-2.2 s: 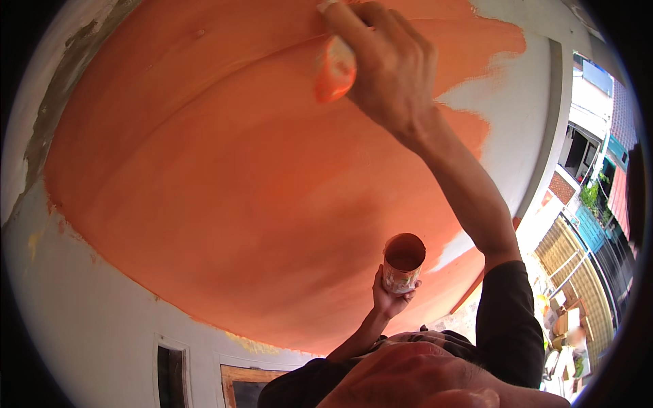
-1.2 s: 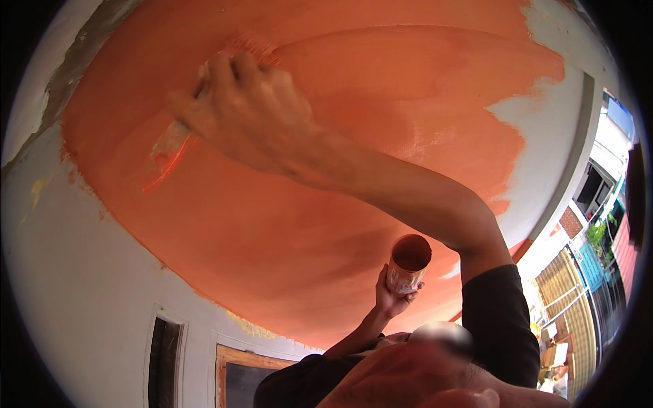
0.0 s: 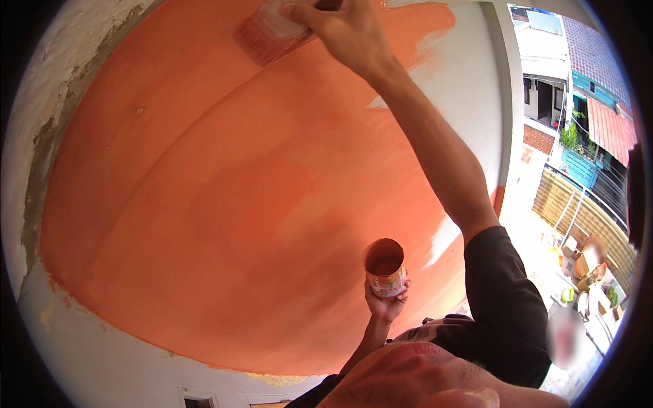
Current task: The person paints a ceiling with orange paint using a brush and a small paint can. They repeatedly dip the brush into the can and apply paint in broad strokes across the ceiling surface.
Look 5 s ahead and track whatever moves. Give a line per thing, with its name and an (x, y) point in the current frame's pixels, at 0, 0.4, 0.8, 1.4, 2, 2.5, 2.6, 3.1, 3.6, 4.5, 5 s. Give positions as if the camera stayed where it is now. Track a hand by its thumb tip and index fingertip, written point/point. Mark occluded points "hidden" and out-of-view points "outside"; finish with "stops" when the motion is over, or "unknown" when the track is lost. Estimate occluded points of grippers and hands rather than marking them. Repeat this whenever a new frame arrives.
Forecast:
wide wooden-handled paintbrush: (286, 16) (409, 5) (395, 2) outside outside outside outside outside outside (483, 137) (488, 191)
right hand: (287, 1)/outside outside outside outside outside outside outside outside outside outside (489, 186)/(490, 185)

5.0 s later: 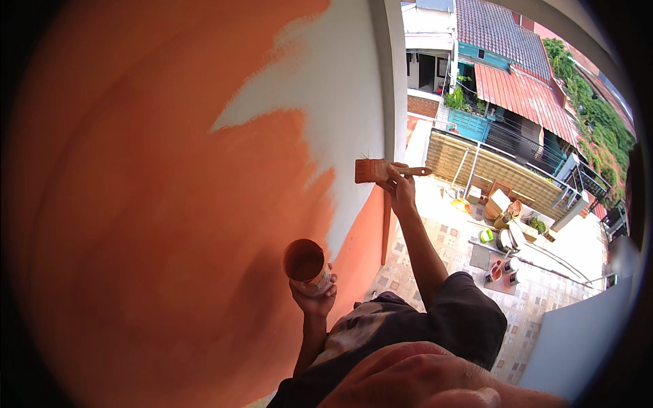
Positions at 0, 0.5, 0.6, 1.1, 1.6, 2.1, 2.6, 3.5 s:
wide wooden-handled paintbrush: (390, 170) (373, 203) (369, 201) (326, 252) (329, 254) (317, 263) (322, 256) (327, 249)
small can of orange paint: (307, 267) (314, 266) (314, 266) (319, 275) (328, 276) (323, 282) (325, 277) (328, 264)
right hand: (390, 166)/(390, 164) (375, 203)/(372, 199) (370, 200)/(367, 193) (330, 255)/(323, 247) (329, 259)/(324, 252) (315, 271)/(312, 267) (318, 265)/(324, 259) (322, 254)/(322, 249)

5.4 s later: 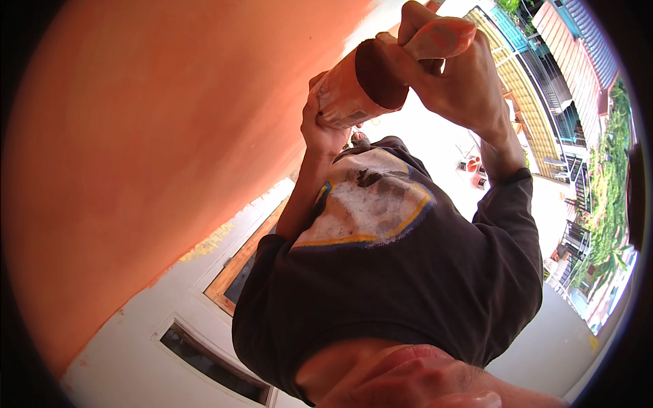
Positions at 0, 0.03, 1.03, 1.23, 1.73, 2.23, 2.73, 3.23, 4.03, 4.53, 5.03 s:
wide wooden-handled paintbrush: (416, 47) (414, 47) (414, 54) (423, 56) (467, 25) (418, 39) (445, 24) (448, 2) hidden hidden hidden
small can of orange paint: (359, 86) (359, 86) (336, 80) (335, 80) (334, 79) (341, 85) (327, 75) (325, 69) (314, 71) stops
left hand: (299, 92)/(331, 74) (299, 91)/(330, 73) (290, 89)/(330, 72) (291, 89)/(324, 73) (287, 89)/(323, 71) (287, 92)/(326, 75) (287, 83)/(324, 64) (293, 75)/(329, 62) (284, 84)/(320, 60) (286, 83)/(329, 58) (284, 85)/(326, 58)
right hand: (381, 47)/(410, 52) (381, 46)/(407, 51) (454, 55)/(444, 50) (466, 61)/(450, 52) (508, 30)/(494, 16) (445, 10)/(439, 13) (453, 28)/(452, 18) (453, 8)/(447, 5) unknown

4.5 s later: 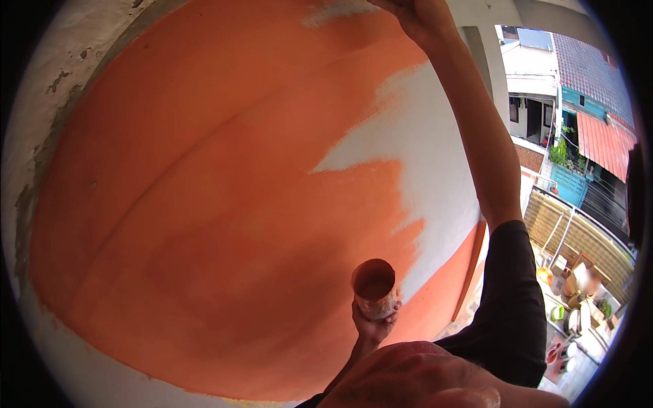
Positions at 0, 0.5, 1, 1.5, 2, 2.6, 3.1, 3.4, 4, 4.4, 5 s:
wide wooden-handled paintbrush: (423, 79) (371, 36) outside outside outside outside outside outside outside (479, 17) outside
right hand: outside outside outside outside outside outside outside outside outside (465, 4)/(477, 6) outside

